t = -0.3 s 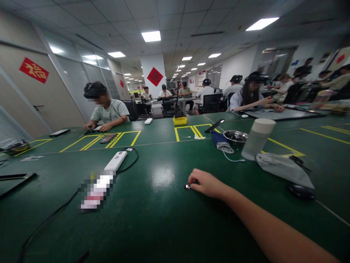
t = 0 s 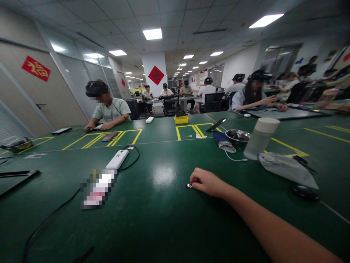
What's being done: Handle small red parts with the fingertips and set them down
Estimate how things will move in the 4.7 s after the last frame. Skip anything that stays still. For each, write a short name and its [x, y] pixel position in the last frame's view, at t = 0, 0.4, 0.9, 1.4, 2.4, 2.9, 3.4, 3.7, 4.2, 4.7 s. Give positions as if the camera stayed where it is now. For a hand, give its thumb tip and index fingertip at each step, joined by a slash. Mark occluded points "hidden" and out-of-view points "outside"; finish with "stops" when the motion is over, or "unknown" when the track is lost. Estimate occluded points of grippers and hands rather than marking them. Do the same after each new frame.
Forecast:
small dark and red part with metal connector: [189, 186] [190, 185] [190, 184] [185, 181] [187, 180] [184, 177] [182, 177] [183, 178] stops
small red cap: hidden hidden hidden hidden hidden [187, 201] [187, 201] [187, 195] [187, 186] [187, 178]
right hand: [194, 185]/[192, 184] [195, 185]/[192, 184] [193, 187]/[190, 184] [193, 188]/[191, 184] [191, 181]/[191, 178] [195, 181]/[192, 180] [188, 238]/[177, 231] [186, 236]/[182, 235] [192, 181]/[188, 179] [190, 180]/[189, 177]

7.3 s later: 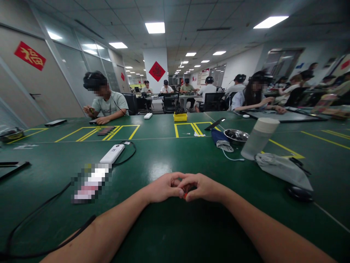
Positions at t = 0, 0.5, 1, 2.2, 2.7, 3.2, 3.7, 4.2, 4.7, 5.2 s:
small dark and red part with metal connector: [185, 191] hidden hidden hidden hidden hidden hidden [186, 185] [185, 185] [181, 178]
left hand: [187, 195]/[194, 180] [185, 186]/[187, 175] [184, 187]/[186, 178] [182, 180]/[185, 180] [184, 184]/[186, 186] [185, 185]/[187, 188] [185, 185]/[186, 187] [180, 188]/[186, 179] [183, 187]/[185, 187] [178, 180]/[184, 176]
right hand: [186, 201]/[179, 193] [185, 186]/[183, 180] [184, 184]/[180, 180] [213, 164]/[218, 169] [240, 167]/[236, 164] [238, 165]/[238, 162] [235, 167]/[233, 167] [192, 189]/[186, 184] [190, 186]/[189, 186] [186, 181]/[183, 179]

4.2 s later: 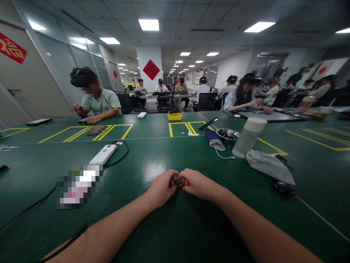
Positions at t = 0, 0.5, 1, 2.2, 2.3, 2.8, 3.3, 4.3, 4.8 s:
small dark and red part with metal connector: [180, 185] [179, 185] [175, 178] [174, 177] [174, 177] [176, 177] [175, 177] stops
left hand: [174, 187]/[180, 179] [177, 187]/[178, 186] [172, 179]/[177, 175] [173, 178]/[177, 173] [173, 179]/[178, 173] [175, 178]/[178, 174] [176, 178]/[178, 174] [174, 177]/[176, 172] [173, 176]/[176, 172]
right hand: [186, 189]/[179, 183] [184, 185]/[182, 185] [179, 181]/[177, 179] [180, 180]/[178, 178] [180, 181]/[178, 178] [179, 181]/[178, 178] [179, 178]/[178, 176] stops

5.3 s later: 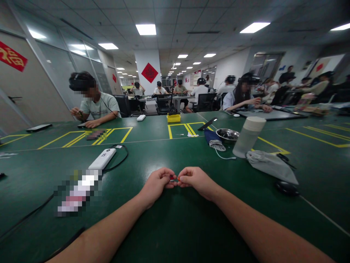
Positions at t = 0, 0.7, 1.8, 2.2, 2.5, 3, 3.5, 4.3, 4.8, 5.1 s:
small dark and red part with metal connector: [174, 178] [173, 178] [177, 186] [181, 174] [197, 172] [217, 169] [233, 167] [227, 164] [176, 186] [174, 188]
small red cap: [178, 178] [177, 176] [177, 184] [181, 172] hidden hidden hidden hidden [176, 184] [175, 186]
left hand: [172, 177]/[175, 175] [174, 182]/[175, 178] [176, 186]/[179, 172] [175, 181]/[178, 173] [177, 184]/[180, 181] [178, 186]/[181, 186] [179, 187]/[182, 187] [178, 187]/[182, 187] [180, 195]/[181, 175] [180, 195]/[180, 178]
right hand: [179, 180]/[179, 179] [180, 180]/[178, 177] [180, 191]/[172, 182] [181, 180]/[178, 172] [211, 156]/[212, 152] [229, 155]/[226, 155] [239, 148]/[234, 152] [238, 146]/[224, 151] [185, 170]/[183, 173] [188, 177]/[184, 177]

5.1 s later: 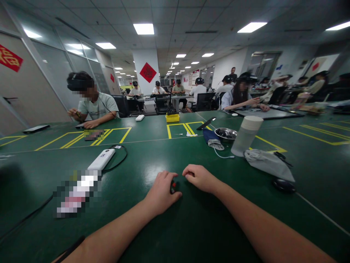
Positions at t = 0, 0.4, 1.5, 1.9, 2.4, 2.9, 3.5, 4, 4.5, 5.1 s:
small dark and red part with metal connector: [173, 187] [172, 185] [173, 178] stops
small red cap: [174, 186] hidden hidden hidden [178, 179] stops
left hand: [180, 195]/[179, 178] [173, 188]/[175, 179] [174, 179]/[175, 175] [173, 178]/[176, 174] [175, 178]/[176, 172] [174, 177]/[176, 173] [173, 178]/[176, 174] [173, 180]/[175, 175] stops
right hand: [187, 177]/[183, 177] [179, 190]/[175, 184] [179, 181]/[175, 178] [180, 180]/[176, 179] [179, 179]/[178, 177] [180, 180]/[178, 176] [180, 177]/[179, 176] [178, 177]/[178, 177] [179, 181]/[178, 178] [178, 181]/[178, 178]

